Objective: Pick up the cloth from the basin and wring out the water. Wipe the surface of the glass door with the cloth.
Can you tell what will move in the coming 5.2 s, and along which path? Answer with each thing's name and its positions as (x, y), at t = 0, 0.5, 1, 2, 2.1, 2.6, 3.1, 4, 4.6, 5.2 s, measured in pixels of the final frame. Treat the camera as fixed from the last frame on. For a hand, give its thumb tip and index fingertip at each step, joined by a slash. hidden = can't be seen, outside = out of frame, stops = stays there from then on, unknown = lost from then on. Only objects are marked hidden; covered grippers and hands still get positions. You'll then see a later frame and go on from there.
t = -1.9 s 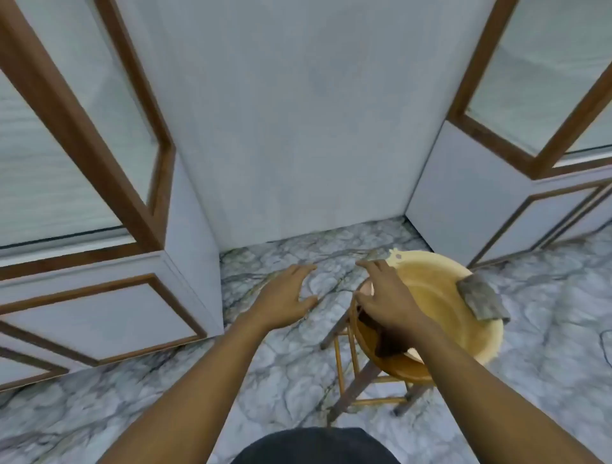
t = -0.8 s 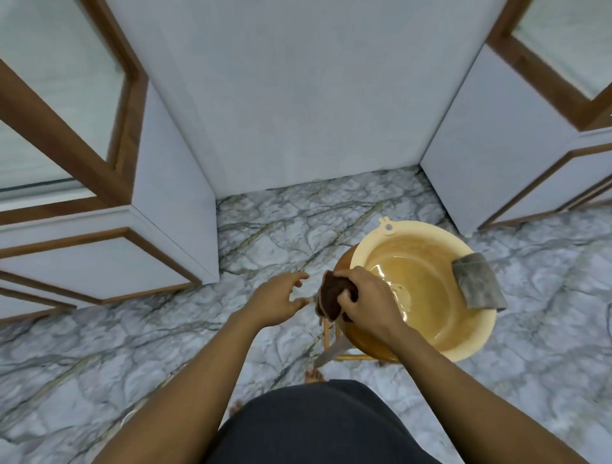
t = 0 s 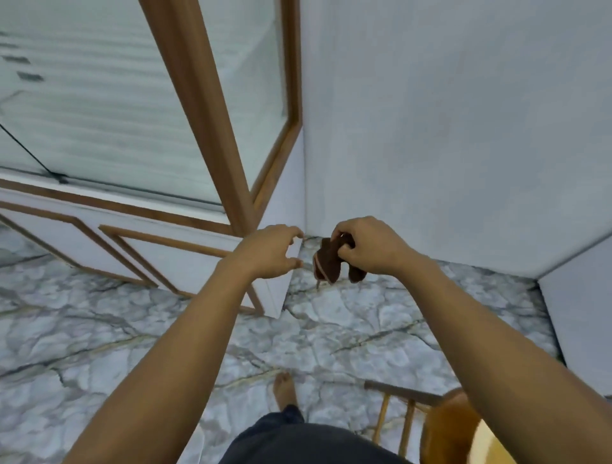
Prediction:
dark brown cloth: (334, 259) (327, 168) (337, 106) (299, 100) (298, 105) (288, 113) (283, 107) (287, 95) (288, 78) outside
left hand: (304, 260)/(304, 232) (309, 178)/(307, 159) (318, 126)/(306, 118) (290, 104)/(289, 98) (289, 108)/(288, 101) (286, 117)/(276, 97) (282, 125)/(264, 101) (272, 93)/(264, 90) (281, 70)/(238, 44) outside
right hand: (345, 245)/(334, 242) (337, 167)/(328, 167) (337, 108)/(328, 112) (293, 95)/(284, 91) (292, 99)/(287, 97) (285, 105)/(268, 107) (284, 99)/(278, 82) (278, 81)/(279, 72) (297, 95)/(258, 44) outside

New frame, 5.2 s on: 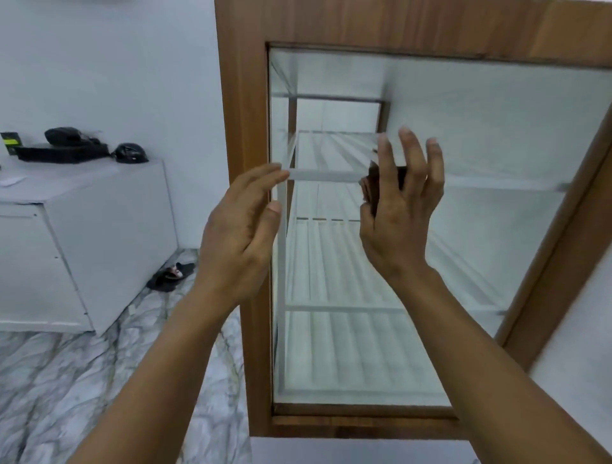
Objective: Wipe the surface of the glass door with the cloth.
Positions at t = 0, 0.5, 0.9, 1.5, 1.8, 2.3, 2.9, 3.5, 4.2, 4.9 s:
dark brown cloth: (384, 187) (368, 104) (370, 115) (344, 131) (320, 111) (300, 146) (368, 222) (414, 166) (323, 295) (361, 279)
left hand: (272, 200)/(285, 170) (292, 118)/(268, 53) (292, 120)/(276, 54) (279, 145)/(266, 93) (275, 152)/(267, 108) (277, 156)/(271, 126) (280, 192)/(274, 159) (280, 214)/(274, 183) (275, 269)/(273, 238) (274, 331)/(270, 295)
right hand: (374, 179)/(383, 140) (339, 109)/(361, 71) (340, 128)/(354, 84) (327, 146)/(337, 98) (292, 131)/(299, 81) (286, 164)/(286, 120) (348, 228)/(359, 195) (390, 168)/(417, 134) (314, 305)/(309, 279) (342, 283)/(358, 257)

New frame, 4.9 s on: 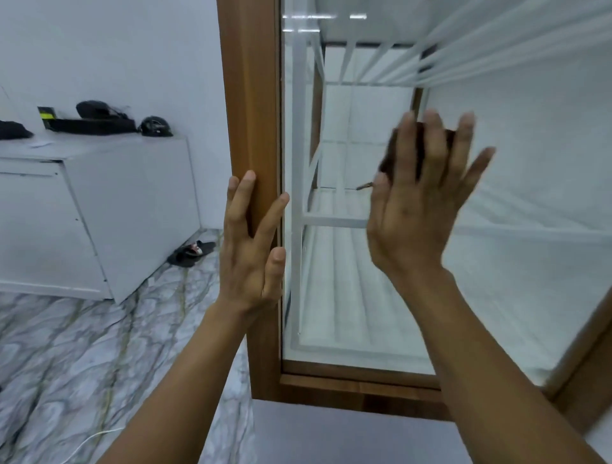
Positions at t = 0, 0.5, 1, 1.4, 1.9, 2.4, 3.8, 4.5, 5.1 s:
dark brown cloth: (419, 156) (308, 239) (319, 334) (301, 358) (383, 361) (487, 358) (485, 288) outside outside
left hand: (282, 231)/(280, 191) (280, 277)/(271, 228) (276, 349)/(272, 306) (279, 378)/(274, 328) (309, 373)/(302, 324) (401, 364)/(399, 322) (433, 285)/(446, 239) (521, 76)/outside outside
right hand: (387, 169)/(417, 116) (288, 256)/(290, 213) (305, 343)/(305, 318) (285, 374)/(285, 347) (365, 370)/(378, 341) (458, 355)/(490, 328) (471, 293)/(488, 255) (564, 101)/outside outside

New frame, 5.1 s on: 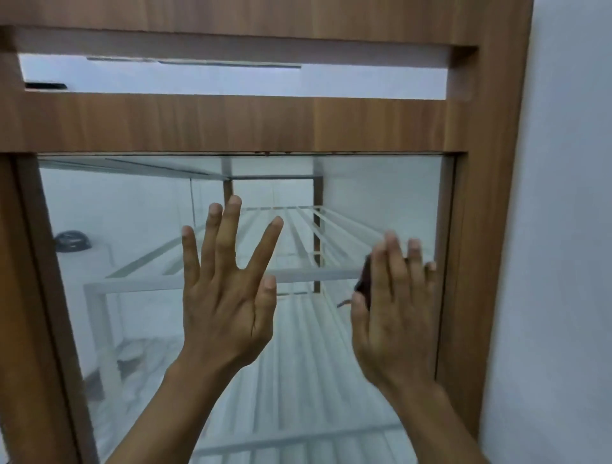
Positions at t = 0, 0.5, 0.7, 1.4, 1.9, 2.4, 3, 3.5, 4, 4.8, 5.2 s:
dark brown cloth: (381, 279) (412, 182) (284, 208) (65, 240) outside outside outside (93, 199) (132, 199) (137, 251) (131, 264)
left hand: (266, 265)/(270, 213) (238, 237)/(242, 184) (225, 237)/(229, 186) outside outside outside/(0, 169) (72, 226)/(81, 182) (141, 214)/(146, 185) (145, 210)/(158, 186) (143, 247)/(164, 222) (145, 265)/(168, 241)
right hand: (358, 285)/(381, 237) (387, 190)/(411, 167) (268, 229)/(274, 188) (51, 262)/(43, 212) outside outside (13, 206)/outside (116, 195)/(102, 166) (149, 205)/(143, 179) (152, 253)/(150, 228) (151, 263)/(147, 239)

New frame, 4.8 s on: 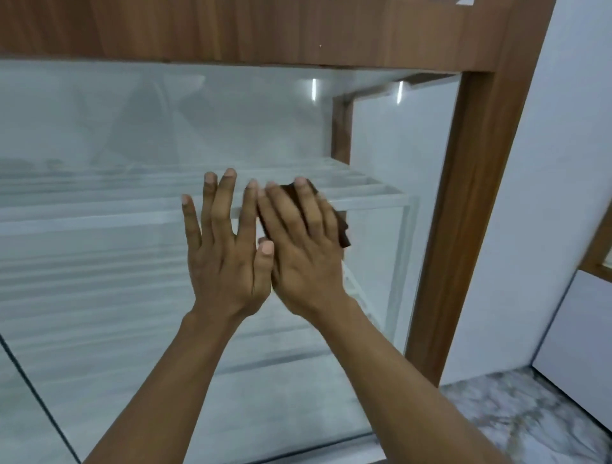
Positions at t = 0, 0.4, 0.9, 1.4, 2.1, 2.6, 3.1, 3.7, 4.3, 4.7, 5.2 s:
dark brown cloth: (306, 213) (328, 224) (316, 323) (378, 368) (303, 441) (375, 429) (303, 435) (289, 186) (198, 117) (193, 133) (137, 140)
left hand: (263, 226)/(244, 175) (260, 261)/(242, 211) (255, 317)/(239, 269) (262, 413)/(254, 371) (264, 445)/(255, 413) (266, 443)/(256, 414) (269, 442)/(262, 413) (222, 292)/(212, 246) outside outside outside
right hand: (273, 226)/(274, 182) (291, 233)/(300, 193) (296, 331)/(288, 303) (359, 370)/(372, 346) (289, 451)/(282, 435) (362, 434)/(371, 410) (290, 440)/(277, 431) (263, 192)/(274, 149) (173, 120)/(186, 73) (171, 145)/(194, 98) (109, 146)/(123, 95)

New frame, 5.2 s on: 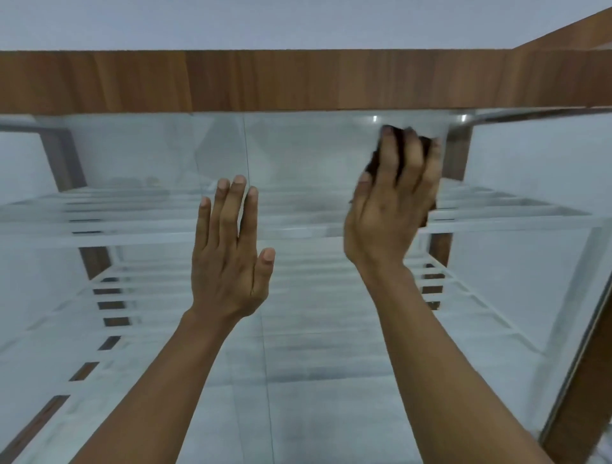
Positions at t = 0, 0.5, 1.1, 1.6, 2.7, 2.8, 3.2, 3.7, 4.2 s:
dark brown cloth: (402, 167) (315, 259) (432, 363) (381, 424) (442, 422) (383, 425) (365, 418) (339, 320) (264, 169)
left hand: (269, 235)/(247, 184) (277, 288)/(252, 241) (277, 414)/(255, 358) outside/(286, 434) (306, 457)/(300, 427) (305, 458)/(299, 428) (305, 459)/(301, 428) (263, 350)/(257, 314) (188, 238)/(186, 190)
right hand: (376, 172)/(397, 133) (286, 274)/(286, 237) (418, 368)/(436, 343) (362, 424)/(378, 406) (427, 424)/(446, 400) (362, 431)/(365, 407) (343, 423)/(343, 401) (316, 323)/(318, 297) (239, 167)/(243, 126)

